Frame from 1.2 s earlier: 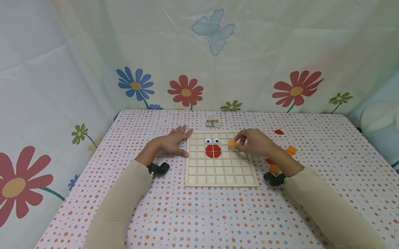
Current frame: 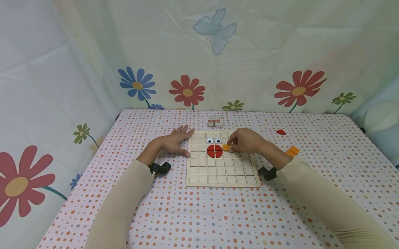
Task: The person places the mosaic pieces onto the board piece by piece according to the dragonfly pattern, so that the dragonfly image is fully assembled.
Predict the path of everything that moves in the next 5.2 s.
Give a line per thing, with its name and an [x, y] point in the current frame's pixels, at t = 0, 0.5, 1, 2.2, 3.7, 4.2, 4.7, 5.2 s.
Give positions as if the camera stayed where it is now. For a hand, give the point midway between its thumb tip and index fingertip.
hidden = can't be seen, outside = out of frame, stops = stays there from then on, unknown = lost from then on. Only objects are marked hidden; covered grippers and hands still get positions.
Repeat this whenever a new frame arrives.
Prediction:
orange square tile: [295, 149] [295, 149] [295, 149] hidden [294, 148] [293, 149] [291, 148] [285, 149]
right hand: [238, 148] [238, 149] [248, 154] [296, 146] [308, 152] [307, 154] [304, 153] [297, 152]

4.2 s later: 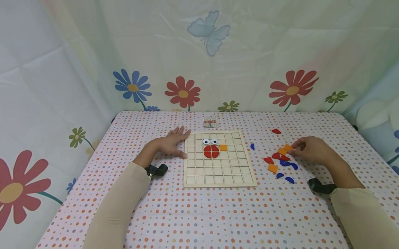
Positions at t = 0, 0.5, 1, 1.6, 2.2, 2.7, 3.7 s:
orange square tile: [288, 147] [286, 147] [280, 148] [272, 151] [256, 155] [251, 154] [228, 153]
right hand: [302, 152] [299, 151] [292, 151] [283, 153] [267, 157] [263, 157] [240, 154]

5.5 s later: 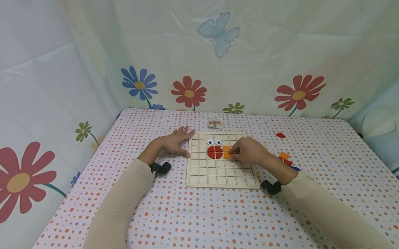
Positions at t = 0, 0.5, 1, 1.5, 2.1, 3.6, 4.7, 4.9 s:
right hand: [239, 158] [239, 157] [263, 146] [287, 153] [291, 161] stops

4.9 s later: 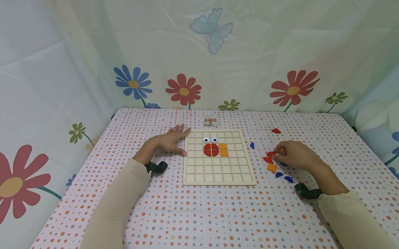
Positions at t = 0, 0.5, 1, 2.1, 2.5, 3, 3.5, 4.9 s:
red quarter-circle tile: [271, 154] [267, 154] [267, 153] [269, 151] [266, 151] [258, 149] [237, 145] [231, 144]
right hand: [284, 156] [281, 159] [275, 155] [275, 154] [272, 153] [264, 151] [243, 148] [239, 148]

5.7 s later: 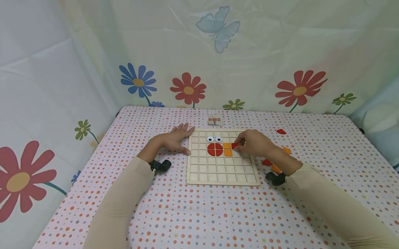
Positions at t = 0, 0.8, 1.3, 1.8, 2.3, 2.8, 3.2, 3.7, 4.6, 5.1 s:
right hand: [245, 148] [244, 148] [244, 148] [246, 147] [247, 147] [263, 155] [272, 161] [275, 162] [272, 158] [270, 158]

